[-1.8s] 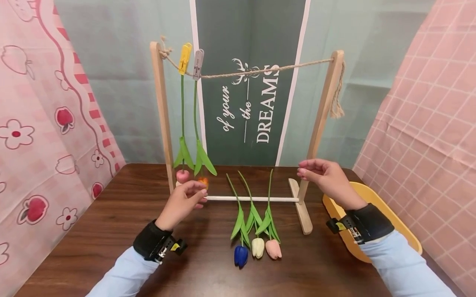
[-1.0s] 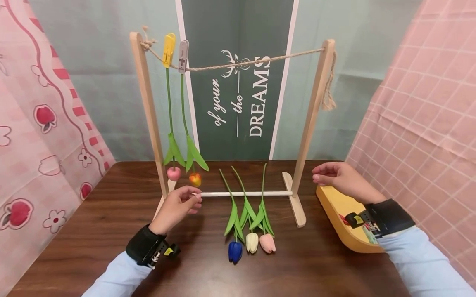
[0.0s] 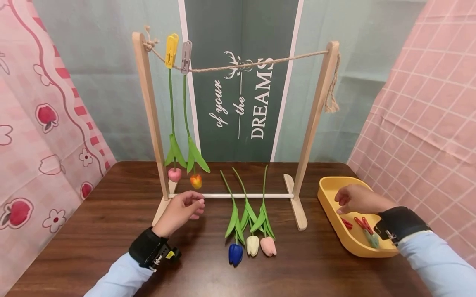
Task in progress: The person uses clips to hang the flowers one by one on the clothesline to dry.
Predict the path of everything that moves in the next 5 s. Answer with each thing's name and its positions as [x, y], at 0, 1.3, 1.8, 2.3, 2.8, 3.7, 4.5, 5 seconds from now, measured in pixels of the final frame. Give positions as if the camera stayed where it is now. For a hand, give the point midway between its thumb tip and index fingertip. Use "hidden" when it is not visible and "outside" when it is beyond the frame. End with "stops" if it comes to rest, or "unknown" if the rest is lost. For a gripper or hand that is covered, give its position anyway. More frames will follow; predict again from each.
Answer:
crimson clothespin: [347, 224] [347, 224] [348, 223] [349, 222] [348, 206] [339, 189] [314, 186] [300, 189]

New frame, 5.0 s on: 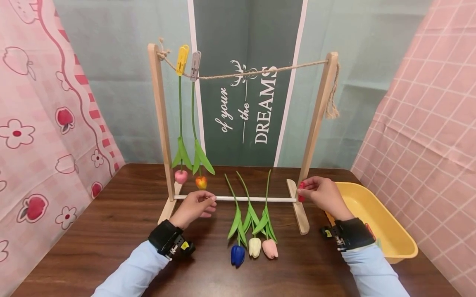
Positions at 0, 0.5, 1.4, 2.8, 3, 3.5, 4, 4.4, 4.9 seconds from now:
blue tulip: [238, 214] [238, 214] [239, 215] [234, 208] [232, 205] [231, 197] [228, 187] [224, 178] [221, 168]
crimson clothespin: [301, 192] [292, 193] [289, 195] [286, 194] [285, 191] [281, 176] [270, 158] [253, 142] [245, 129]
left hand: [219, 200] [229, 202] [243, 208] [242, 197] [241, 194] [240, 189] [237, 183] [233, 172] [230, 165]
right hand: [307, 191] [297, 192] [293, 194] [291, 194] [290, 193] [285, 176] [274, 158] [258, 141] [249, 128]

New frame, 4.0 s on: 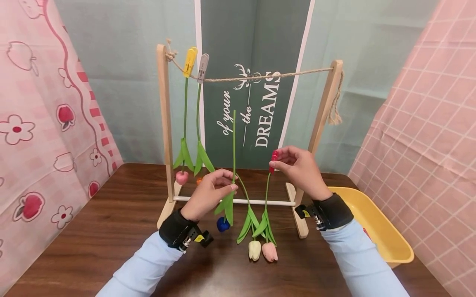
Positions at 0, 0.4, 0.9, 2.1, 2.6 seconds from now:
blue tulip: [232, 189] [228, 180] [226, 170] [221, 160] hidden
crimson clothespin: [274, 161] [258, 145] [252, 132] [237, 83] hidden
left hand: [241, 185] [237, 175] [234, 167] [228, 156] unknown
right hand: [278, 161] [263, 145] [256, 131] [240, 77] unknown

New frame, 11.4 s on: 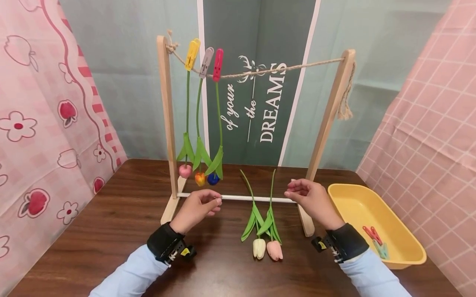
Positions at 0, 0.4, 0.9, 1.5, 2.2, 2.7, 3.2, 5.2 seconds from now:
right hand: [293, 193] [297, 200] [302, 208] [311, 210] [344, 203] [363, 211] [374, 224] [374, 227]

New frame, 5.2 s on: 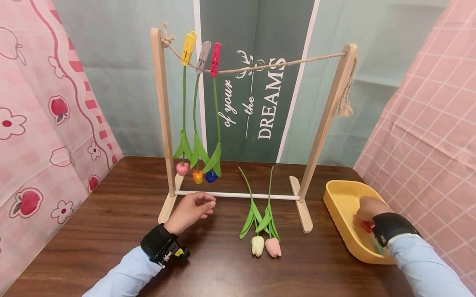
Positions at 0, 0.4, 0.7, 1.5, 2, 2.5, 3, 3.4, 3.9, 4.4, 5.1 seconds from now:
coral red clothespin: [367, 225] [360, 210] [358, 198] [337, 190] [320, 191] [309, 192] [303, 194] [301, 195] stops
right hand: [372, 224] [366, 212] [363, 201] [341, 189] [323, 188] [312, 191] [306, 193] [304, 194] [304, 195] stops

